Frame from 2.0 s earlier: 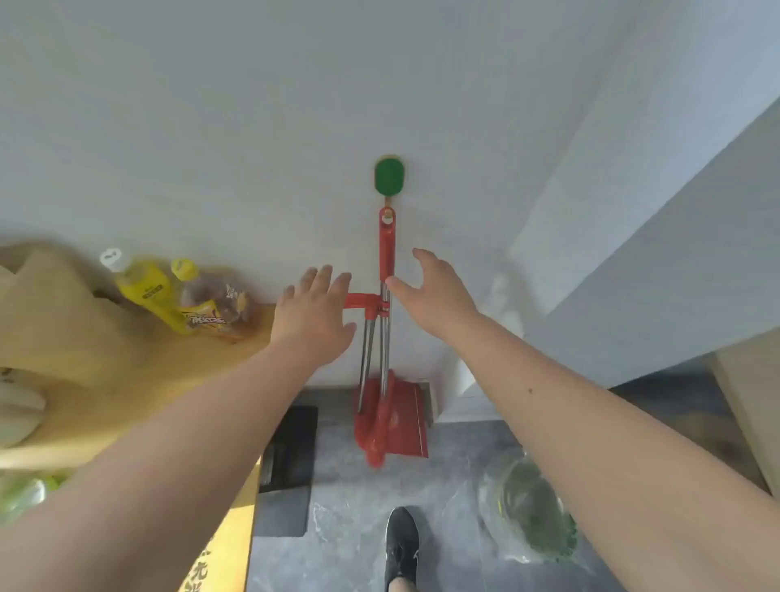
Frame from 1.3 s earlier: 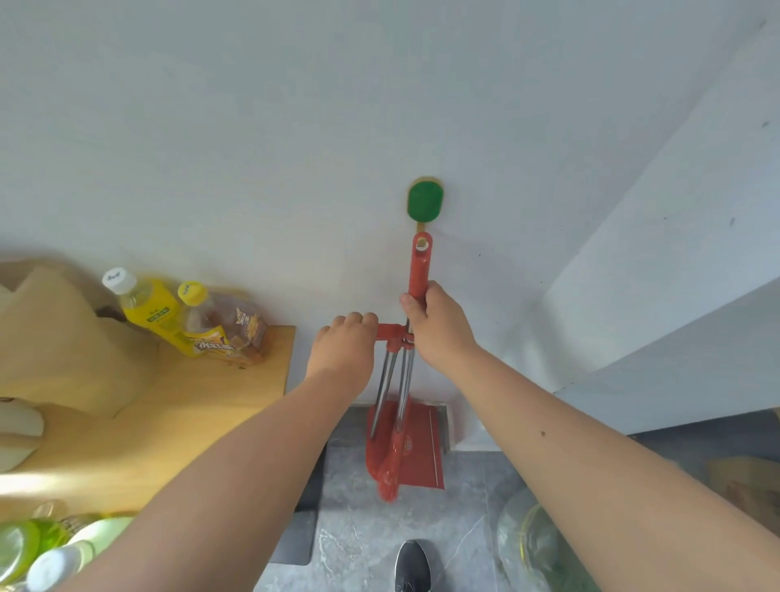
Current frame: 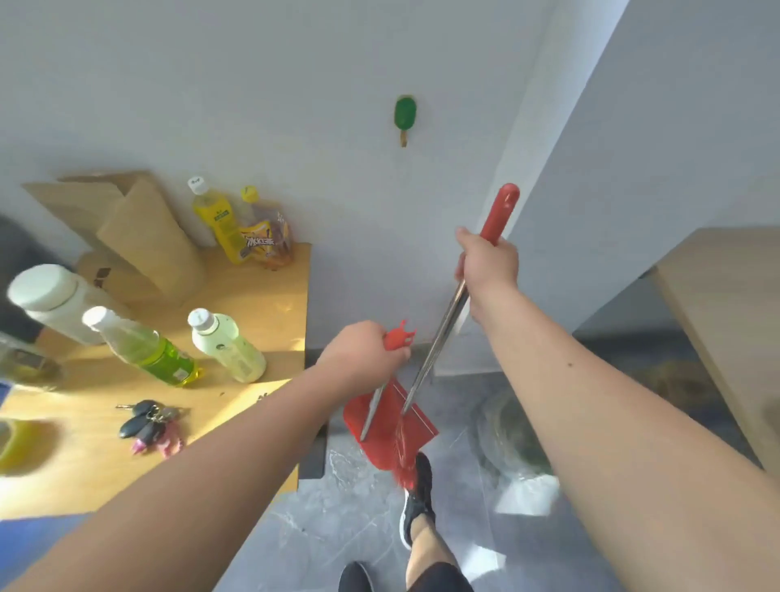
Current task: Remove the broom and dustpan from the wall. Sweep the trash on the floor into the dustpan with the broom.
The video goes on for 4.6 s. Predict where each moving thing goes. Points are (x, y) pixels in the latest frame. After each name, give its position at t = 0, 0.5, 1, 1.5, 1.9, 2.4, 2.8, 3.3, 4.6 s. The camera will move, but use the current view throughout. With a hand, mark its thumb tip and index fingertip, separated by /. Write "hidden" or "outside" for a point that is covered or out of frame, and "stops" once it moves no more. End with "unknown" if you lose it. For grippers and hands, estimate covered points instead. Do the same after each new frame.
red broom with metal shaft: (441, 338) (472, 472) outside outside outside outside outside outside outside
red long-handled dustpan: (385, 424) (354, 534) outside outside outside outside outside outside outside
left hand: (408, 348)/(388, 360) (368, 479)/(339, 494) outside outside outside outside outside outside outside
right hand: (457, 229)/(470, 247) (494, 370)/(496, 403) outside outside outside outside outside outside outside

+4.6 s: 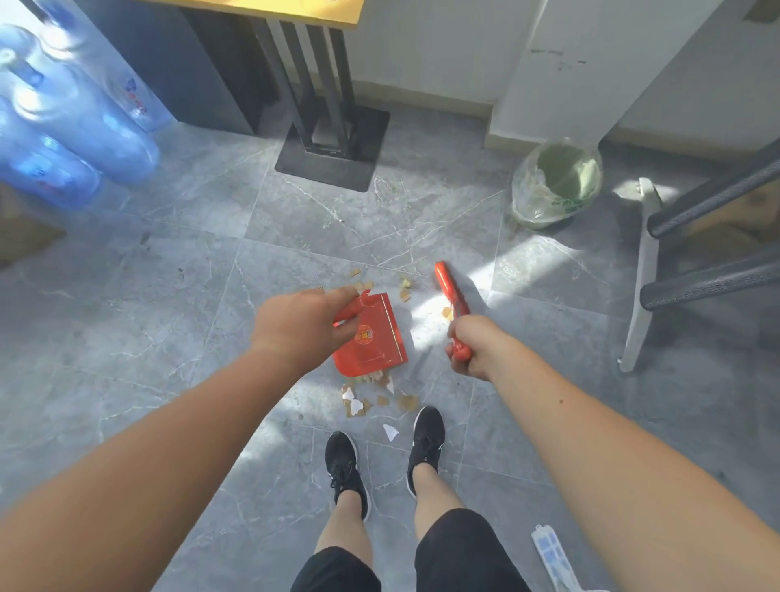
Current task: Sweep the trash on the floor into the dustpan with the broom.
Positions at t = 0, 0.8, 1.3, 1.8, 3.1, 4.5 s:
red broom with metal shaft: (456, 310) (250, 393) (256, 329) (268, 317) (261, 446) (219, 497)
red long-handled dustpan: (367, 334) (167, 433) (112, 458) (148, 424) (105, 516) outside
pile of brown and white paper scraps: (372, 386) (292, 386) (290, 374) (290, 374) (280, 424) (277, 448)
left hand: (359, 311)/(357, 296) (161, 397)/(154, 396) (95, 427)/(89, 429) (108, 420)/(104, 418) (62, 499)/(67, 484) outside
right hand: (458, 339)/(452, 327) (276, 419)/(269, 415) (272, 362)/(270, 350) (286, 353)/(282, 351) (305, 473)/(305, 475) (264, 502)/(256, 514)

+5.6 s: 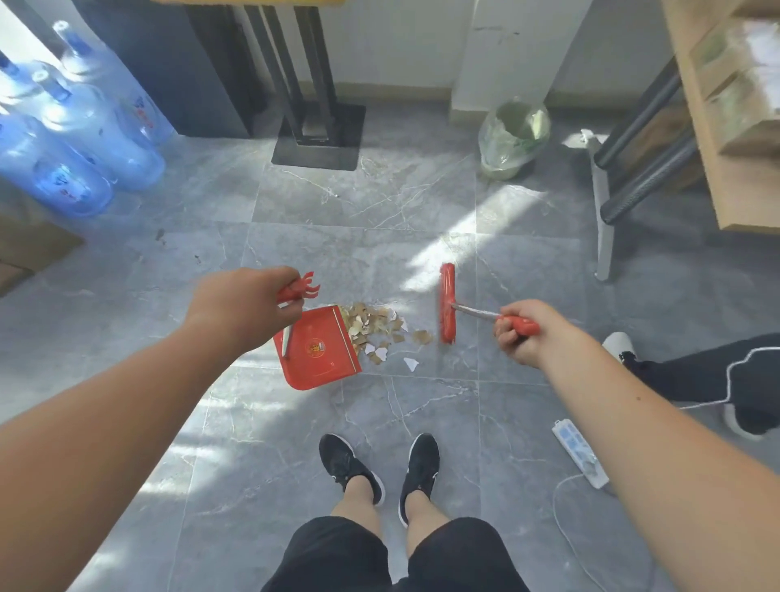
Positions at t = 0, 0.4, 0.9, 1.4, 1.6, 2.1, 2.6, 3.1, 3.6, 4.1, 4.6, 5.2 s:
red broom with metal shaft: (473, 311) (512, 355) (412, 327) (344, 321) (341, 319) (337, 314) (311, 281) (330, 264) (320, 285) (326, 336) (308, 389) (294, 428)
red long-handled dustpan: (316, 348) (363, 360) (325, 357) (270, 347) (252, 353) (211, 383) (229, 388) (279, 383) (273, 390) (268, 413) (265, 438) (268, 447)
pile of brown and white paper scraps: (375, 328) (375, 328) (375, 328) (334, 324) (332, 328) (333, 331) (333, 331) (333, 331) (333, 331) (332, 347) (320, 386) (317, 421)
left hand: (298, 294)/(283, 294) (352, 309)/(337, 305) (313, 310)/(299, 309) (259, 319)/(252, 315) (238, 328)/(232, 325) (194, 355)/(180, 362) (191, 369)/(181, 381) (248, 368)/(241, 386) (250, 386)/(245, 404) (242, 403)/(240, 418) (233, 415)/(233, 428) (238, 427)/(238, 438)
right hand: (498, 320)/(502, 316) (529, 365)/(533, 356) (417, 353)/(411, 336) (355, 339)/(354, 330) (355, 338)/(354, 331) (356, 333)/(355, 326) (331, 294)/(327, 283) (352, 270)/(345, 263) (351, 291)/(343, 292) (361, 359)/(359, 362) (344, 409)/(340, 412) (329, 437)/(325, 441)

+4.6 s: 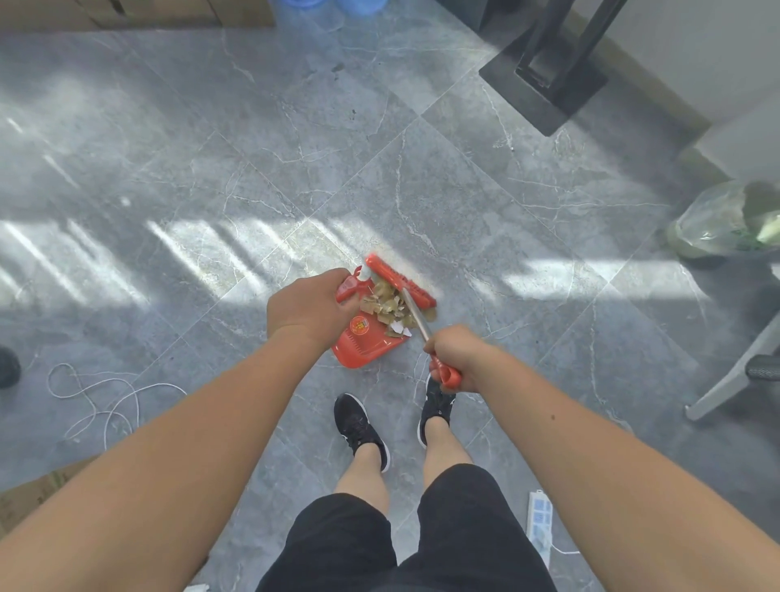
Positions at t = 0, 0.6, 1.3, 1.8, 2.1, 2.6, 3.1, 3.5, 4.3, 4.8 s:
red broom with metal shaft: (416, 314) (391, 340) (430, 298) (411, 341) (371, 360) (370, 357) (383, 318) (402, 312) (504, 260) (653, 196)
red long-handled dustpan: (362, 328) (360, 337) (360, 334) (342, 342) (334, 346) (326, 347) (322, 338) (323, 333) (398, 253) (560, 183)
pile of brown and white paper scraps: (389, 306) (367, 332) (369, 328) (357, 333) (352, 336) (351, 337) (350, 333) (352, 331) (386, 265) (468, 216)
left hand: (352, 287)/(341, 298) (349, 301)/(340, 310) (331, 308)/(320, 317) (305, 329)/(297, 332) (308, 330)/(302, 332) (292, 326)/(285, 333) (284, 325)/(275, 332) (279, 314)/(274, 319) (338, 221)/(334, 233) (491, 122)/(474, 143)
right hand: (433, 355)/(431, 356) (413, 372)/(411, 373) (452, 332)/(450, 336) (419, 388)/(417, 388) (386, 399)/(386, 403) (395, 397)/(395, 399) (408, 352)/(409, 356) (427, 342)/(427, 341) (526, 300)/(529, 297) (686, 253)/(692, 252)

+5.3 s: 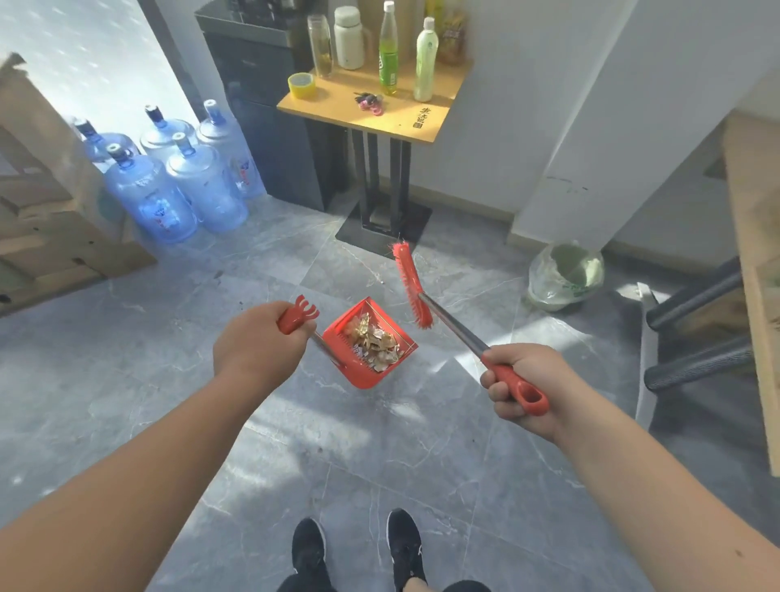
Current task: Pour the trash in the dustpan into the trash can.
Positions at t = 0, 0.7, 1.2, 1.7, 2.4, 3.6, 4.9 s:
red broom with metal shaft: (453, 326) (555, 333) (689, 319) (730, 224) (724, 147) (724, 151) (713, 166)
red long-handled dustpan: (367, 344) (435, 287) (574, 247) (656, 178) (667, 112) (665, 125) (660, 128)
pile of brown and white paper scraps: (373, 342) (440, 289) (578, 249) (657, 182) (662, 121) (667, 134) (660, 150)
left hand: (309, 317)/(300, 329) (404, 226)/(392, 235) (541, 176)/(522, 187) (633, 120)/(608, 130) (660, 76)/(649, 78) (618, 144)/(636, 139) (592, 163)/(608, 164)
right hand: (484, 362)/(489, 364) (559, 386)/(567, 390) (691, 363)/(704, 363) (735, 256)/(747, 253) (724, 168)/(728, 165) (730, 171)/(736, 165) (720, 183)/(724, 180)

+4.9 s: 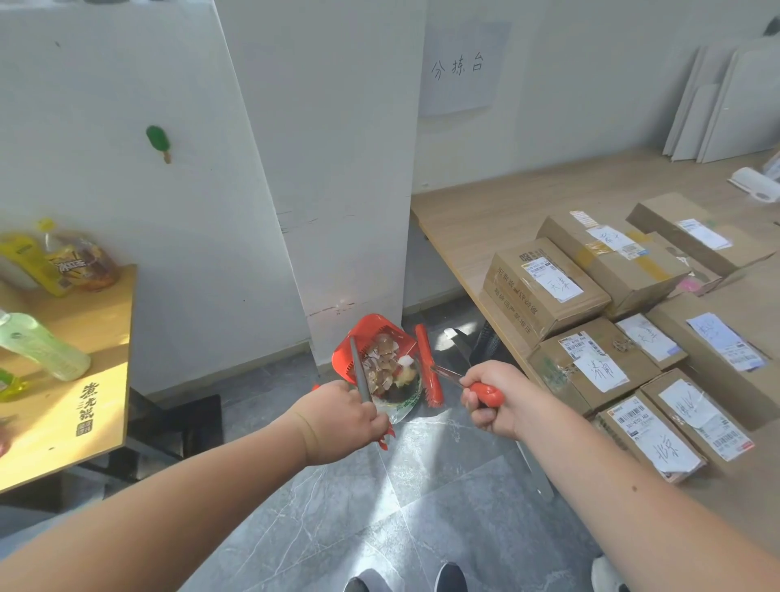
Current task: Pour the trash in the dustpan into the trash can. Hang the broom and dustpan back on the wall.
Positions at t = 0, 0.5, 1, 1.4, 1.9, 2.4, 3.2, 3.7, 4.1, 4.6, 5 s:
red broom with metal shaft: (447, 372) (448, 369) (454, 364) (460, 361) (456, 352) (428, 312) (315, 214) (129, 171) (111, 150) (166, 160) (169, 187)
red long-handled dustpan: (372, 349) (372, 346) (381, 338) (388, 335) (387, 337) (393, 358) (374, 300) (123, 233) (95, 207) (149, 180) (153, 202)
pile of brown and white paper scraps: (388, 367) (392, 384) (413, 384) (413, 384) (413, 384) (413, 384) hidden hidden hidden hidden hidden
left hand: (330, 437)/(349, 428) (329, 431)/(348, 422) (333, 421)/(358, 408) (347, 414)/(366, 407) (351, 395)/(366, 381) (378, 284)/(365, 272) (245, 198)/(235, 191) (109, 139)/(95, 127) (100, 88)/(67, 104) (147, 118)/(138, 130) (159, 163)/(154, 170)
right hand: (465, 391)/(467, 386) (467, 388)/(467, 383) (472, 385)/(471, 380) (477, 382)/(478, 377) (472, 366)/(475, 361) (428, 277)/(446, 286) (176, 89)/(218, 135) outside/(49, 58) (9, 1)/(42, 39) (97, 61)/(120, 95) (131, 127)/(147, 143)

